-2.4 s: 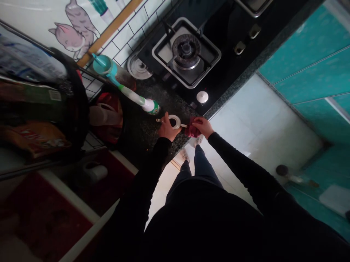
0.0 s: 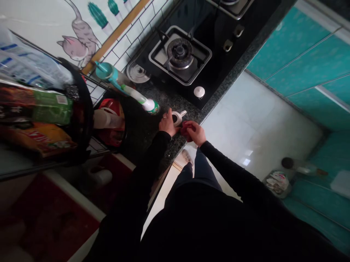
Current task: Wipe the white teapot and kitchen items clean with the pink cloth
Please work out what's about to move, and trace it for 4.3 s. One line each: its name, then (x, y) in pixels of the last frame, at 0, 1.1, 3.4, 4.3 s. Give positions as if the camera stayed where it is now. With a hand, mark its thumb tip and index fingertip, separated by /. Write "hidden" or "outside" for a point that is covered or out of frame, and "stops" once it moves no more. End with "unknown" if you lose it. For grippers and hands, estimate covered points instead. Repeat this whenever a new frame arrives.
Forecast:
pink cloth: (186, 130) (183, 123) (179, 115) hidden
right hand: (188, 129)/(184, 124) (173, 114)/(173, 112) (182, 116)/(176, 112) unknown

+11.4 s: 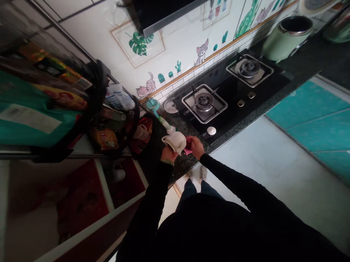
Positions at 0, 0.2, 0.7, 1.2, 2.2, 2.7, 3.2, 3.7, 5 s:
white teapot: (176, 142) (172, 141) (160, 147) (150, 134) (171, 127) (184, 123) (176, 118) (176, 121) (158, 137)
white and green spray bottle: (167, 126) (167, 126) (166, 127) (174, 122) (214, 140) (204, 142) (193, 144) (192, 139) (177, 123)
left hand: (170, 139)/(173, 133) (168, 141)/(170, 135) (152, 149)/(155, 143) (142, 133)/(152, 131) unknown
right hand: (192, 143)/(186, 141) (186, 141)/(184, 138) (163, 137)/(164, 119) (165, 120)/(168, 111) (201, 134)/(203, 135) (189, 139)/(195, 139) (180, 143)/(183, 139) (179, 138)/(183, 135) (167, 120)/(171, 115)

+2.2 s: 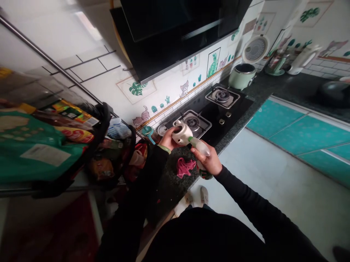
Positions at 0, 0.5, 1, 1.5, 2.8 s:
white teapot: (166, 148) (177, 143) (170, 140) (171, 142) (155, 160)
white and green spray bottle: (201, 153) (194, 156) (186, 160) (184, 155) (171, 144)
right hand: (190, 149)/(193, 150) (182, 155)/(187, 155) (175, 160)/(178, 156) (174, 156)/(177, 153) (163, 143)/(166, 138)

